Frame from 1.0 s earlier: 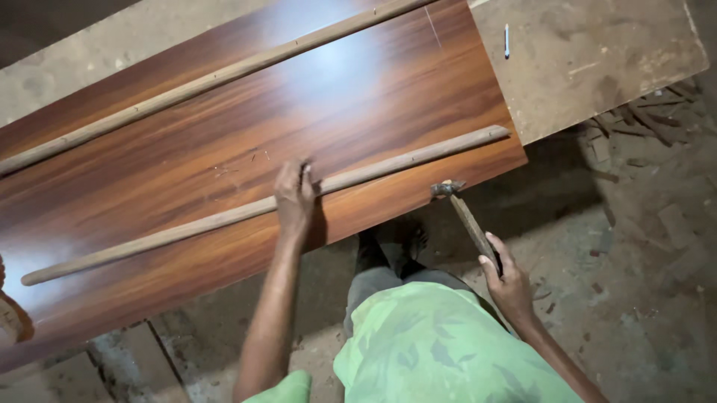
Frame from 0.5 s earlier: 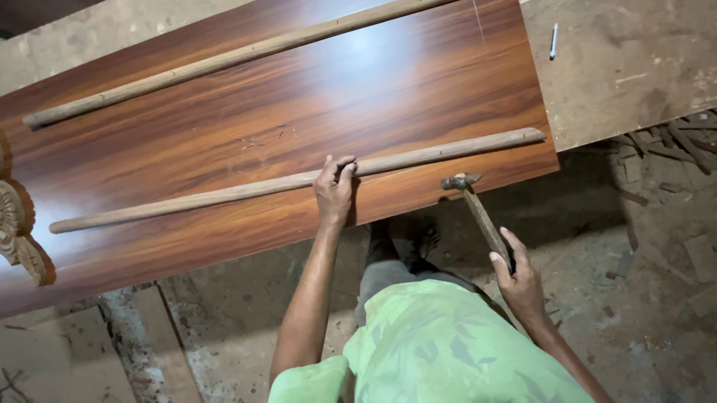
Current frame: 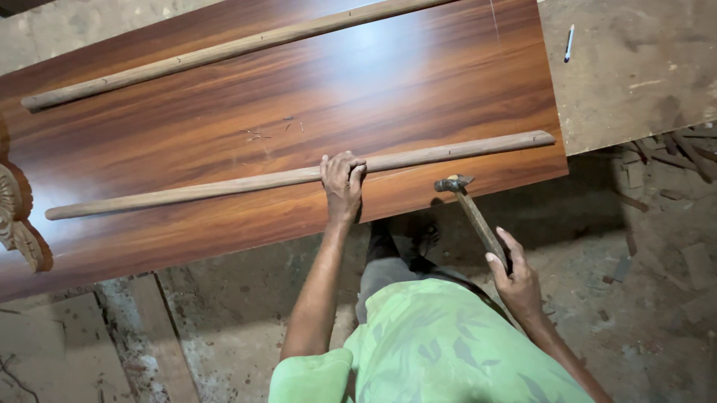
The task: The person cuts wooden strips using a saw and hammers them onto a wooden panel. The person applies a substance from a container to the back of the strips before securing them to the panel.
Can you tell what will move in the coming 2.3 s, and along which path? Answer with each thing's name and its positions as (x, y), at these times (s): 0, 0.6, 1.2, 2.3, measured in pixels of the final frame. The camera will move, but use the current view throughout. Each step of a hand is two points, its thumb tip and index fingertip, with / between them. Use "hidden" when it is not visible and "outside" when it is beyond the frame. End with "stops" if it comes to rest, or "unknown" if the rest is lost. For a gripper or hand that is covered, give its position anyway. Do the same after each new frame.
hammer with wooden handle: (475, 214) (418, 184) (412, 176) (472, 179)
long wooden strip: (303, 176) (303, 176) (303, 176) (321, 173)
left hand: (360, 167)/(360, 164) (365, 166)/(363, 161) (363, 164)/(362, 156) (341, 176)/(335, 161)
right hand: (490, 256)/(501, 229) (450, 225)/(444, 193) (452, 219)/(442, 186) (490, 223)/(496, 195)

